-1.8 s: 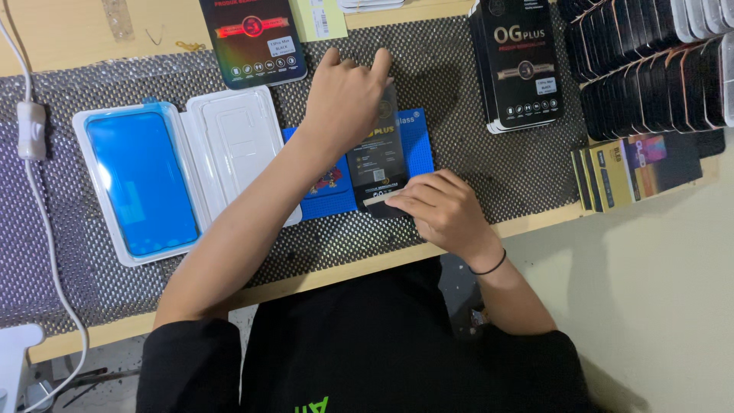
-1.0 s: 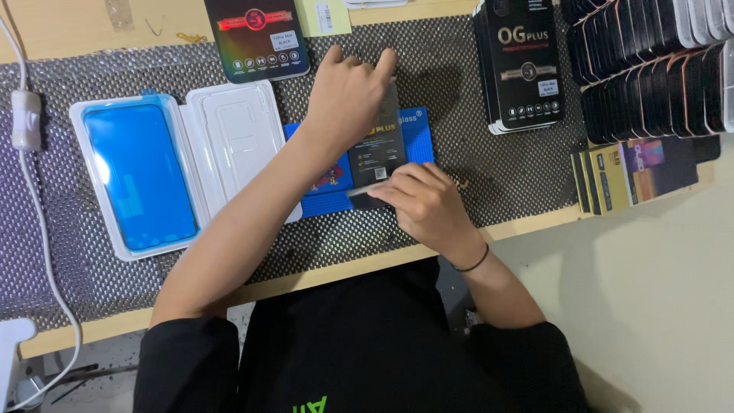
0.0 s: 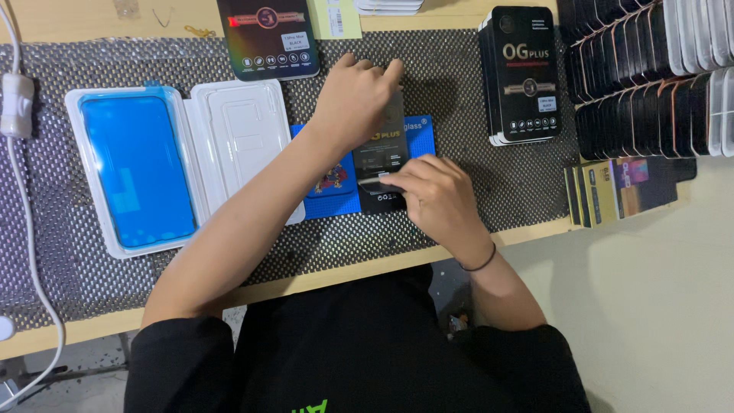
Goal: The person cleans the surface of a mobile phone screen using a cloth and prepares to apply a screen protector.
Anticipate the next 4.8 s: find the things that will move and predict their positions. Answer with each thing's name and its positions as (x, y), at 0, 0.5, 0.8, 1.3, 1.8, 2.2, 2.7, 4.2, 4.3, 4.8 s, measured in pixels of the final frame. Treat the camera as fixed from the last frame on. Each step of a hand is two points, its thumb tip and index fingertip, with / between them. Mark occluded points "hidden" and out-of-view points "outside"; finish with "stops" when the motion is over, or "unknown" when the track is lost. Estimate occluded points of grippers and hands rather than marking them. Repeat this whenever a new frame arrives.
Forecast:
phone screen with black OG Plus film: (381, 154) (378, 153) (379, 154) (379, 154) (380, 157) (377, 158) (378, 158) (382, 157) (383, 155) (413, 121)
black squeegee with pale felt edge: (380, 181) (375, 161) (379, 175) (380, 162) (371, 131) (370, 133) (366, 108) (409, 74) (421, 66) (439, 73)
left hand: (387, 86)/(387, 84) (394, 89)/(386, 82) (394, 86)/(383, 87) (389, 94)/(383, 87) (388, 69)/(388, 69) (376, 33)/(383, 63) (366, 24)/(378, 68) (360, 110)/(352, 101) (364, 105)/(360, 97) (387, 50)/(380, 59)
right hand: (414, 182)/(384, 179) (405, 163)/(379, 161) (411, 173)/(382, 173) (409, 170)/(385, 170) (395, 134)/(373, 134) (392, 131)/(367, 134) (390, 113)/(372, 117) (421, 81)/(418, 61) (430, 74)/(434, 43) (432, 110)/(410, 120)

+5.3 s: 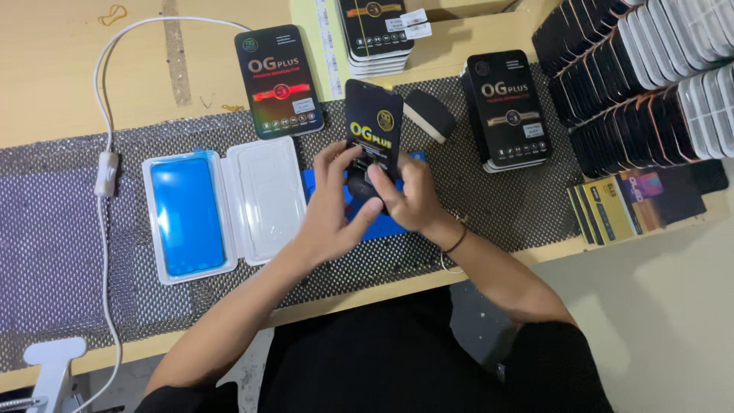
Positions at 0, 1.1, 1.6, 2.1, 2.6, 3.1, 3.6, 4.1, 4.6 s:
phone screen with black OG Plus film: (373, 140) (340, 173) (337, 181) (334, 187) (335, 186) (333, 186) (345, 185) (345, 187) (331, 173)
clear film with yellow and white stickers: hidden (330, 171) (326, 170) (321, 176) (322, 175) (319, 173) (332, 172) (331, 173) (318, 161)
left hand: (379, 201)/(359, 145) (357, 184)/(343, 170) (361, 183)/(337, 160) (360, 185)/(332, 170) (356, 187)/(331, 164) (355, 186)/(329, 165) (354, 192)/(336, 154) (356, 185)/(338, 155) (346, 172)/(324, 147)
right hand: (372, 164)/(371, 167) (362, 186)/(369, 151) (373, 171)/(373, 199) (373, 174)/(377, 211) (375, 174)/(377, 210) (383, 174)/(369, 197) (368, 174)/(382, 196) (368, 174)/(377, 197) (363, 185)/(355, 168)

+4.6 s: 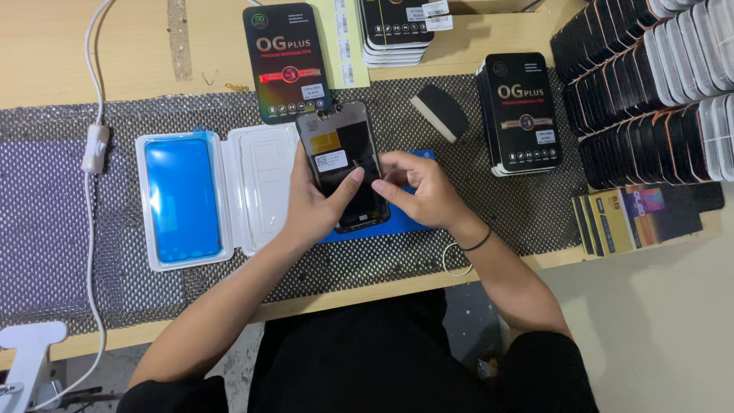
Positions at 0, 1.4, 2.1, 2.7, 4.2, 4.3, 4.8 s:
phone screen with black OG Plus film: (343, 168) (343, 170) (344, 174) (357, 186) (358, 178) stops
clear film with yellow and white stickers: (330, 154) (331, 159) (333, 160) (349, 169) (352, 162) stops
left hand: (360, 168)/(338, 140) (310, 148)/(321, 146) (314, 152)/(322, 148) (348, 167)/(354, 143) (346, 161)/(341, 159) stops
right hand: (374, 182)/(367, 163) (375, 184)/(372, 173) (375, 189)/(395, 122) (376, 199)/(352, 149) (373, 189)/(379, 126) (364, 192)/(386, 122) (383, 174)/(391, 122)

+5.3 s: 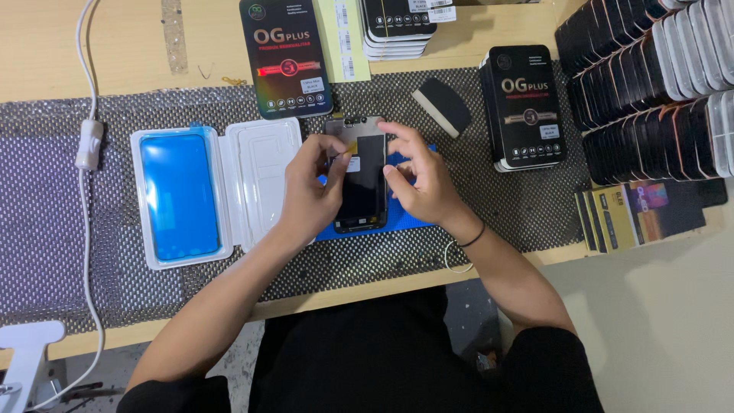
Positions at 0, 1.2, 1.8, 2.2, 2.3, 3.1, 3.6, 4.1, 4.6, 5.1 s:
phone screen with black OG Plus film: (357, 174) (365, 173) (385, 166) (377, 154) (375, 154) (362, 144) (358, 142) (362, 141) (357, 137) (356, 139)
clear film with yellow and white stickers: (353, 157) (356, 163) (377, 157) (369, 146) (367, 146) (357, 168) (354, 176) (357, 178) (365, 182) (364, 183)
left hand: (344, 153)/(342, 148) (367, 185)/(361, 131) (381, 192)/(342, 129) (371, 186)/(349, 133) (370, 185)/(348, 133) (359, 179)/(358, 145) (351, 188)/(359, 163) (355, 181)/(359, 148) (352, 174)/(350, 162) (350, 175)/(350, 165)
right hand: (393, 169)/(385, 126) (395, 164)/(379, 154) (400, 144)/(402, 143) (387, 157)/(390, 148) (383, 160)/(384, 150) (380, 188)/(381, 178) (387, 169)/(378, 138) (372, 190)/(370, 187) (404, 187)/(395, 142) (437, 17)/(437, 20)

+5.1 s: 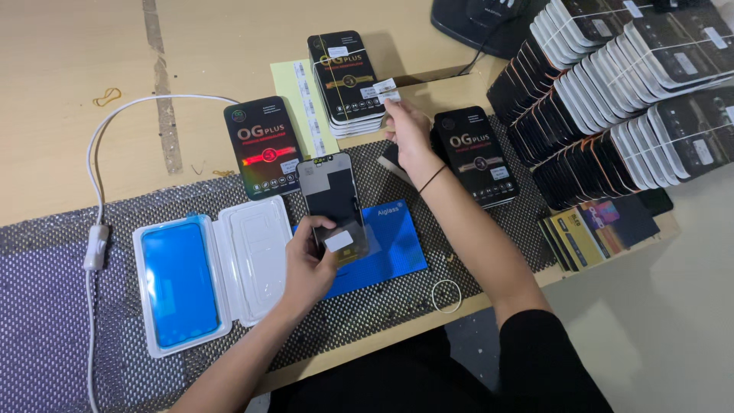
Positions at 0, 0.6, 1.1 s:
small white barcode label: (389, 98) (375, 94) (370, 185)
right hand: (386, 101)/(387, 102) (375, 95)/(378, 98) (369, 186)/(368, 181)

